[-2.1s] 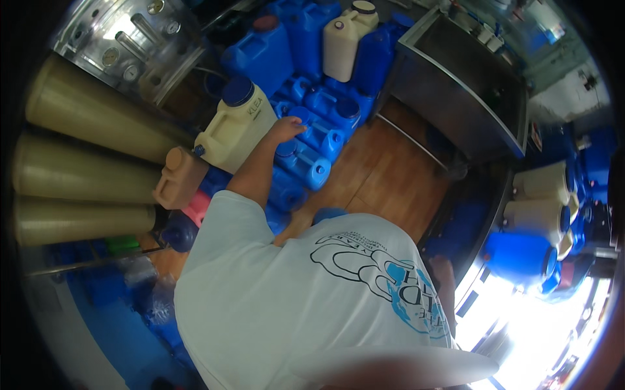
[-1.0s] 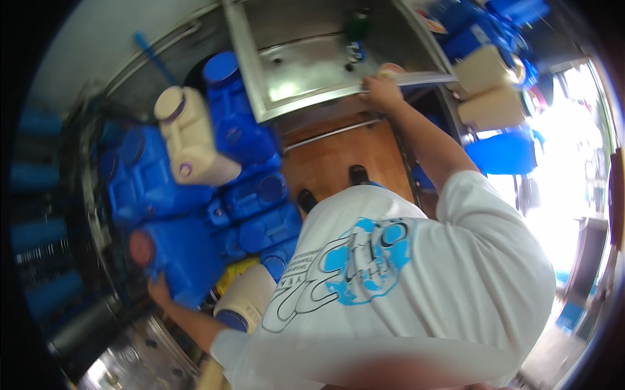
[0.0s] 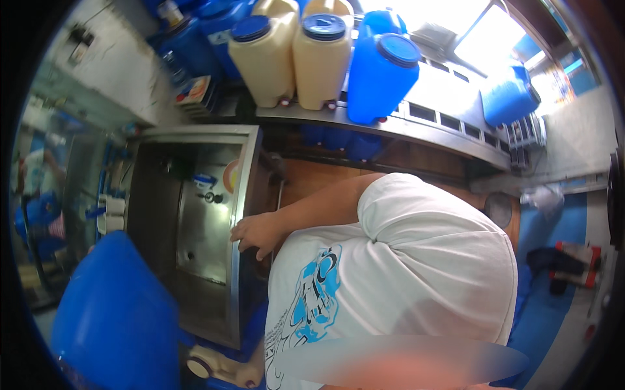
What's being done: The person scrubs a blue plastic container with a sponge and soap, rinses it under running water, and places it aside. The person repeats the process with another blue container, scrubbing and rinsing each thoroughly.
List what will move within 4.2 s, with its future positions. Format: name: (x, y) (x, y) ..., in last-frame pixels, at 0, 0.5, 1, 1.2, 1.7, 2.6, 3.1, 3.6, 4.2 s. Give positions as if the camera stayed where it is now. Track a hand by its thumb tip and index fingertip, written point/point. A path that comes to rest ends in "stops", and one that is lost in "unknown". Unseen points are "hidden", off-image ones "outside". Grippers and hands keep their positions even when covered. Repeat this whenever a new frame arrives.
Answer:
blue plastic water container: (117, 317) (201, 259) (205, 260) (206, 260) (207, 258) (207, 264) (207, 265) (208, 266) (205, 277)
large red screw lid: (225, 335) (186, 223) (191, 224) (187, 224) (191, 227) (188, 229) (189, 225) (192, 235) (180, 254)
small blue screw cap: hidden (179, 253) (189, 292) (190, 290) (194, 291) (198, 299) (198, 298) (166, 295) (188, 262)
left hand: (116, 380)/(101, 379) (184, 256)/(173, 248) (190, 288)/(187, 292) (190, 285)/(195, 292) (195, 288)/(190, 287) (206, 300)/(199, 299) (201, 294)/(191, 291) (173, 285)/(166, 286) (193, 256)/(181, 259)
right hand: (260, 258)/(241, 250) (209, 243)/(192, 224) (204, 247)/(181, 225) (209, 247)/(181, 223) (211, 244)/(184, 220) (210, 245)/(182, 224) (212, 244)/(184, 223) (211, 242)/(186, 219) (213, 263)/(205, 250)

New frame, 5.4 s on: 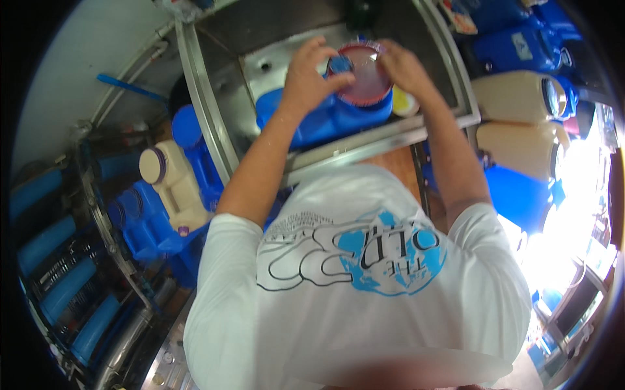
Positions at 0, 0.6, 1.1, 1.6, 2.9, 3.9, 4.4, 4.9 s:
blue plastic water container: (327, 115) (305, 94) (305, 86) (305, 86) (298, 86) (301, 98) stops
large red screw lid: (361, 74) outside outside outside hidden outside stops
small blue screw cap: (339, 66) outside outside outside hidden outside hidden hidden
left hand: (346, 80)/(330, 50) (300, 111)/(283, 102) (314, 32)/(301, 13) outside (284, 100)/(262, 89) (293, 112)/(276, 109) (296, 110)/(274, 106) (298, 104)/(276, 102)
right hand: (381, 54)/(376, 46) outside outside outside (408, 72)/(408, 65) (387, 110)/(377, 89) outside outside

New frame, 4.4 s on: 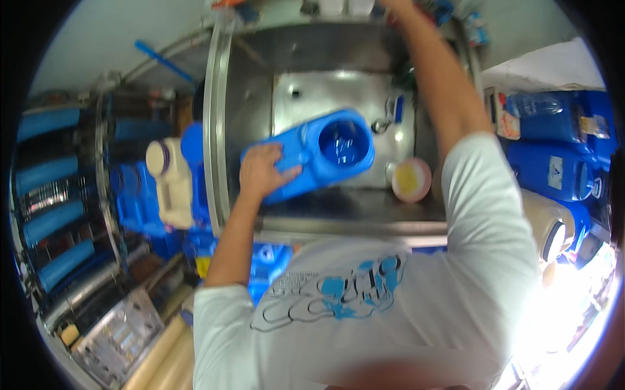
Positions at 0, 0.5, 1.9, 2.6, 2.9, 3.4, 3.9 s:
blue and white toothbrush: hidden hidden (358, 174) (345, 161) (346, 173) (341, 168) (330, 149)
left hand: (296, 170)/(279, 158) (300, 165)/(282, 154) (307, 163)/(290, 149) (310, 161)/(298, 146) (309, 157)/(296, 141) stops
right hand: outside outside (374, 191)/(375, 192) (352, 186)/(357, 192) (347, 181)/(347, 192) (343, 176)/(345, 186) (335, 163)/(338, 175)

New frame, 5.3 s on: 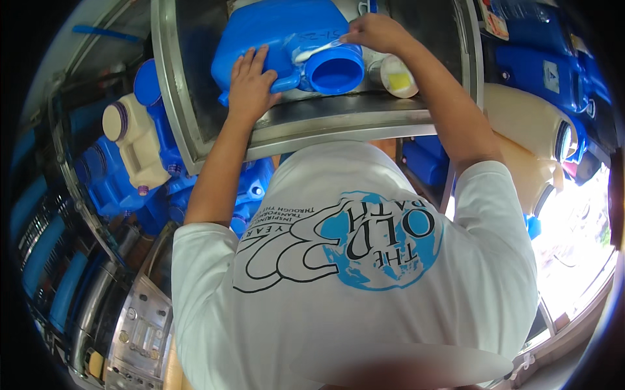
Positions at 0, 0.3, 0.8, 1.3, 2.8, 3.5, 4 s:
blue plastic water container: (285, 46) (279, 44) (278, 45) (277, 32) (285, 35) (284, 37) (280, 39)
blue and white toothbrush: (327, 47) (325, 40) (321, 31) (367, 20) outside (291, 18) (347, 13)
left hand: (275, 91)/(273, 77) (279, 82)/(275, 70) (275, 80)/(272, 69) (265, 47)/(252, 36) (278, 37)/(260, 34) (280, 38)/(261, 32) (269, 26)/(254, 37)
right hand: (361, 37)/(368, 36) (302, 49)/(305, 42) (331, 12)/(338, 7) (371, 28)/(370, 38) outside/(331, 13) (298, 22)/(310, 40) (363, 24)/(371, 28)

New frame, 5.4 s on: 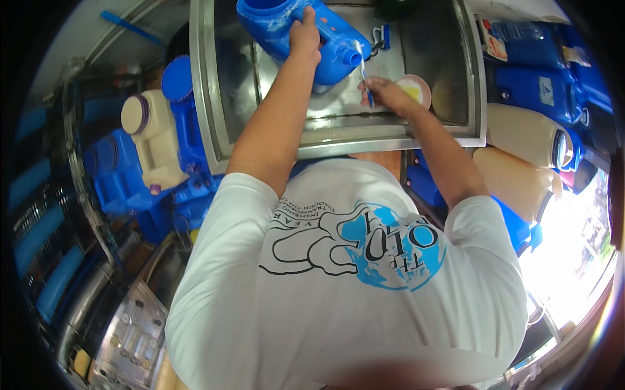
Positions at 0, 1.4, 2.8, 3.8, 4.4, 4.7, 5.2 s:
blue plastic water container: (303, 34) (325, 48) (337, 63) (342, 66) (334, 66) (327, 70) (334, 64)
blue and white toothbrush: (364, 75) (437, 53) hidden hidden hidden hidden hidden
yellow sponge: (413, 94) (413, 94) (421, 81) (426, 80) (323, 15) (289, 24) (349, 19)
left hand: (306, 8)/(317, 16) (312, 26)/(301, 30) (257, 31)/(264, 33) (274, 16)/(282, 22) (262, 38)/(284, 42) (260, 35)/(278, 50) (286, 21)/(293, 33)
right hand: (366, 81)/(361, 89) (434, 63)/(437, 64) (410, 85)/(414, 79) (413, 66)/(413, 71) (303, 13)/(304, 17) (278, 26)/(287, 19) (342, 23)/(348, 18)

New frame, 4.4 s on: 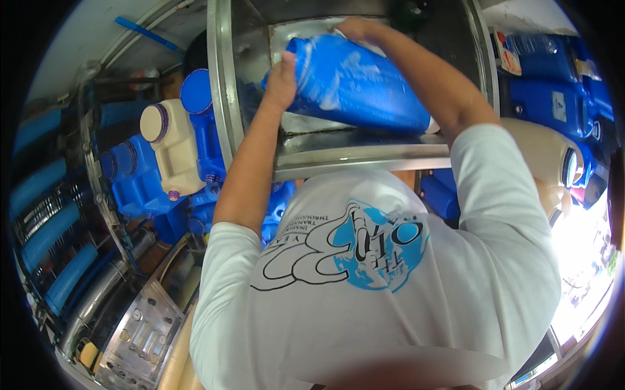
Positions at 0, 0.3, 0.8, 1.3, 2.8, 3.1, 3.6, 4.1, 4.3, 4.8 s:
blue plastic water container: (352, 84) (345, 87) (352, 81) (358, 80) (346, 91) (360, 91) (349, 88) (352, 85) (333, 88) (331, 84)
yellow sponge: (342, 32) (310, 45) (367, 38) (336, 53) (402, 67) (297, 60) (431, 96) (338, 43) (382, 77) (380, 78)
left hand: (281, 54)/(303, 57) (279, 51)/(297, 64) (305, 36)/(312, 47) (296, 28)/(304, 37) (286, 65)/(292, 72) (275, 54)/(291, 59) (278, 45)/(289, 54) (298, 53)/(289, 53) (306, 73)/(279, 46) (361, 82)/(347, 53)
right hand: (321, 27)/(322, 30) (297, 43)/(306, 34) (360, 39)/(366, 33) (364, 55)/(372, 42) (396, 63)/(402, 68) (305, 72)/(304, 47) (422, 100)/(427, 98) (340, 51)/(341, 39) (383, 75)/(384, 73) (383, 90)/(384, 85)

